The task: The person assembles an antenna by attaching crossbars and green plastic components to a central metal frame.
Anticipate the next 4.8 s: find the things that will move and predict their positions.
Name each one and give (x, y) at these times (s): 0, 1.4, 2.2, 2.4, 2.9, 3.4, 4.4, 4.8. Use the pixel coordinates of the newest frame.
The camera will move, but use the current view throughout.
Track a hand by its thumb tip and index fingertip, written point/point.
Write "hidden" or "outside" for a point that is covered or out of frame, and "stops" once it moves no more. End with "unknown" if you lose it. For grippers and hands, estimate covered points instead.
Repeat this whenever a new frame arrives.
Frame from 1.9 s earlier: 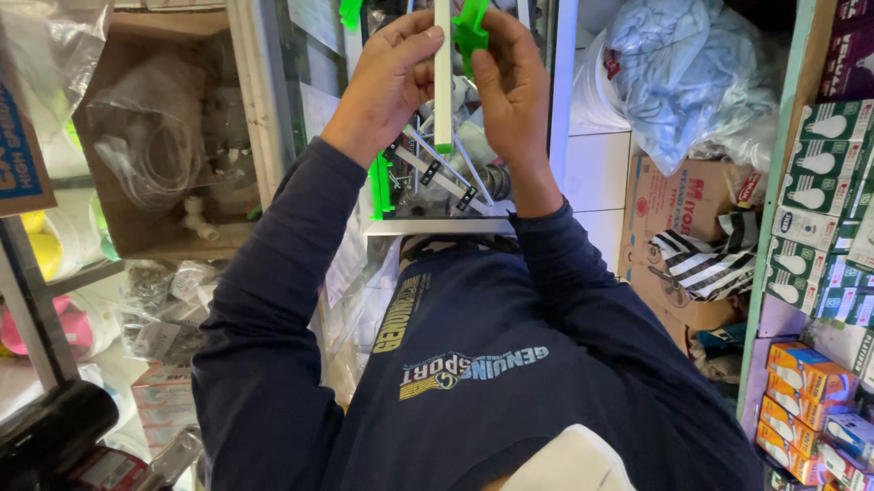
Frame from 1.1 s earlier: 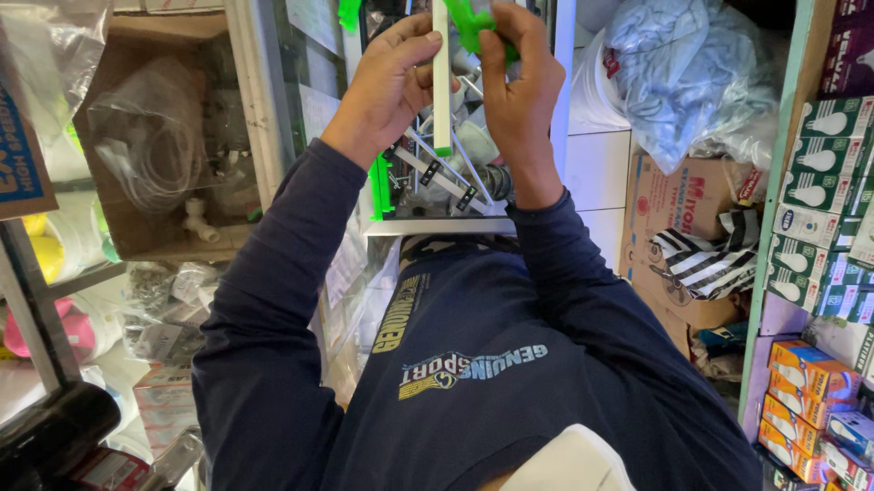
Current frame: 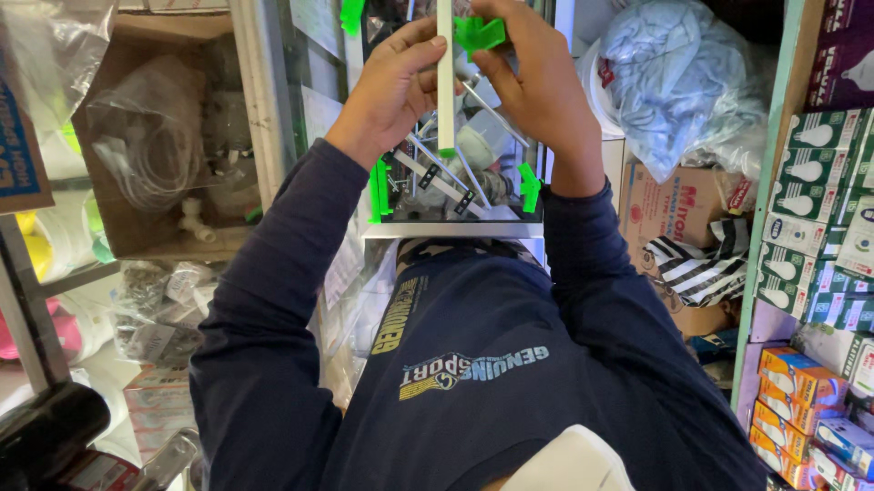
green plastic V-shaped bracket: (478, 34) (455, 19) stops
left hand: (439, 41)/(453, 20) (452, 65)/(467, 19) (451, 62)/(469, 23) (451, 60)/(467, 22) (449, 58)/(459, 7) stops
right hand: (477, 52)/(480, 7) (467, 25)/(469, 7) (483, 28)/(465, 8) (481, 25)/(459, 19) (478, 27)/(449, 26) (478, 26)/(445, 19) (478, 22)/(443, 29) (478, 25)/(448, 32)

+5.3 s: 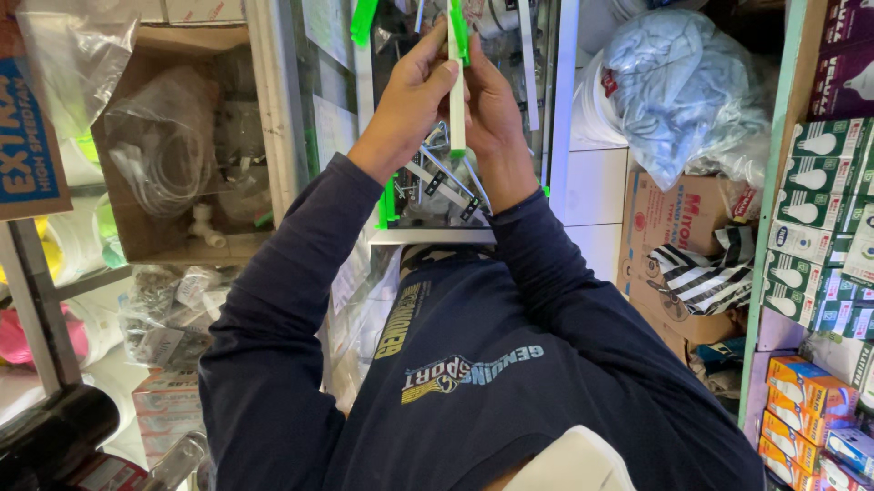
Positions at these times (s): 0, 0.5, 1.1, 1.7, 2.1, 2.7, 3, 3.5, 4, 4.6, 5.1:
white metal antenna frame: (456, 70) (451, 68) (444, 68) (440, 62) (441, 58) (440, 62) (439, 60) (441, 61) (444, 62) stops
left hand: (456, 67)/(456, 15) (447, 64)/(446, 17) (445, 59)/(443, 19) (443, 57)/(433, 46) (442, 47)/(433, 60) (438, 48)/(445, 78) (438, 47)/(446, 76) (440, 44)/(450, 75) (446, 46)/(448, 78) (447, 51)/(450, 85) (452, 51)/(450, 84)
right hand: (479, 39)/(449, 44) (476, 38)/(449, 41) (467, 41)/(445, 38) (464, 40)/(435, 37) (462, 42)/(439, 31) (464, 39)/(450, 35) (465, 40)/(453, 30) (470, 38)/(458, 29) (472, 36)/(453, 18) (469, 38)/(437, 27) (467, 43)/(436, 29)

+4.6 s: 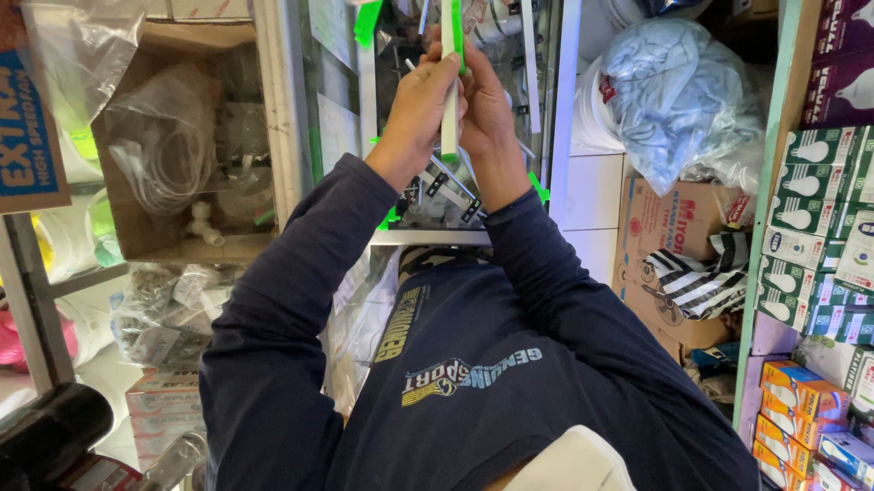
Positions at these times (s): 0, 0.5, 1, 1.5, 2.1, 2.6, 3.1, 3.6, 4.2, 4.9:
left hand: (451, 56)/(453, 89) (455, 56)/(453, 88) (457, 59)/(466, 105) (454, 59)/(461, 106) (441, 60)/(458, 101) stops
right hand: (471, 44)/(440, 33) (469, 49)/(439, 35) (472, 42)/(449, 46) (472, 40)/(447, 50) (473, 55)/(464, 38) (473, 55)/(461, 19) (450, 51)/(445, 16) (446, 52)/(441, 29) (441, 50)/(437, 34) (443, 51)/(441, 38)

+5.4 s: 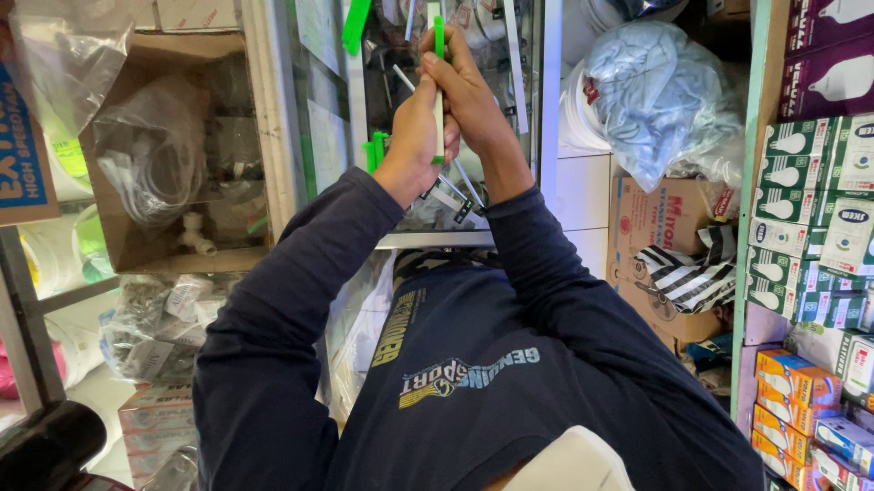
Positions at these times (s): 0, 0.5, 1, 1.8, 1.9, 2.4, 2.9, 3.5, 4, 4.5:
white metal antenna frame: (437, 76) (433, 68) (435, 71) (435, 72) (434, 72) (436, 68) (432, 68) (444, 62) (500, 80) (503, 75)
green plastic V-shaped bracket: (438, 40) (436, 38) (437, 41) (436, 37) (435, 37) (439, 36) (434, 37) (449, 36) (500, 80) (488, 93)
left hand: (425, 74)/(447, 103) (423, 71)/(444, 102) (424, 73)/(446, 104) (420, 71)/(443, 101) (421, 72)/(443, 101) (424, 68)/(446, 100) (418, 65)/(444, 96) (458, 79)/(460, 103) (500, 125)/(497, 143) (463, 91)/(486, 137)
right hand: (427, 58)/(423, 45) (468, 48)/(459, 19) (456, 76)/(451, 27) (429, 57)/(423, 37) (427, 56)/(421, 39) (460, 48)/(455, 16) (483, 59)/(464, 43) (452, 15)/(427, 4) (506, 40)/(497, 7) (511, 56)/(532, 6)

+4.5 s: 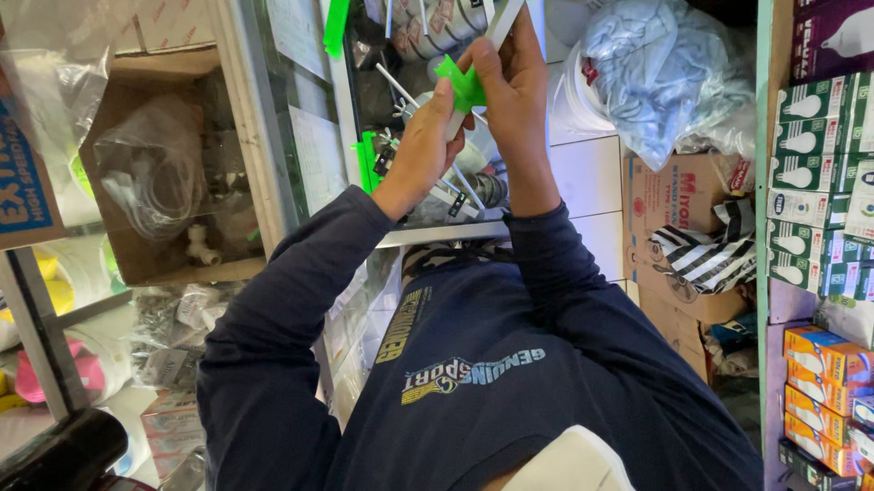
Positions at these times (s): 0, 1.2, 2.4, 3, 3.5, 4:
white metal antenna frame: (478, 65) (463, 57) (464, 60) (463, 61) (462, 59) (463, 53)
left hand: (439, 85)/(468, 129) (429, 84)/(456, 109) (430, 82)/(451, 110) (430, 82)/(451, 113) (428, 80)/(449, 112) (436, 82)/(455, 106)
right hand: (483, 45)/outside (484, 54)/(446, 49) (473, 70)/(445, 45) (469, 72)/(443, 50) (471, 71)/(441, 47) (468, 64)/(441, 51)

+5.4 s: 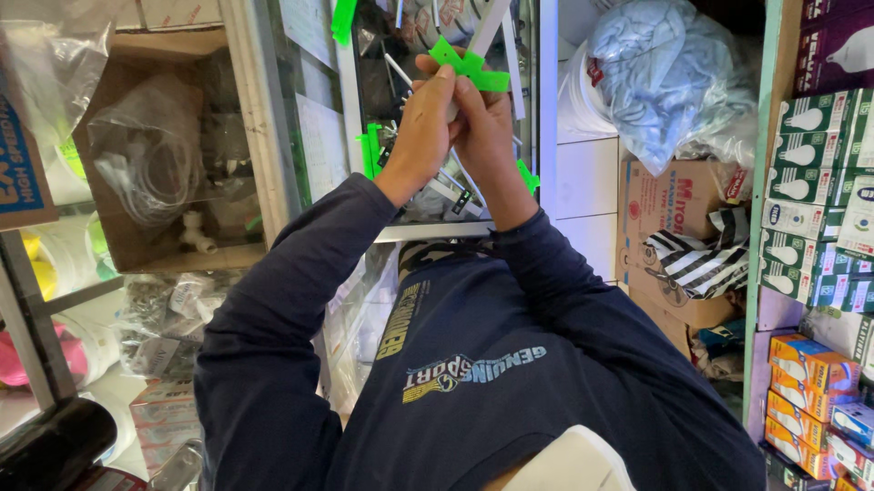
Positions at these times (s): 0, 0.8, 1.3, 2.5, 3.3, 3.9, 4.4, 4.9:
white metal antenna frame: (477, 50) (482, 48) (470, 51) (481, 48) (506, 64) (465, 55) (414, 92) (402, 109)
green plastic V-shaped bracket: (468, 68) (473, 70) (463, 73) (464, 72) (496, 90) (461, 49) hidden hidden
left hand: (442, 72)/(464, 97) (456, 76)/(476, 95) (463, 79)/(462, 102) (471, 90)/(449, 91) (487, 98)/(493, 115) (472, 76)/(475, 51) (437, 52)/(430, 80) (416, 66)/(412, 90)
right hand: (462, 78)/(450, 50) (483, 70)/(455, 57) (522, 59)/(473, 32) (496, 30)/(497, 2) (530, 36)/outside (518, 10)/(477, 11) (508, 79)/(509, 56) (520, 126)/(518, 105)

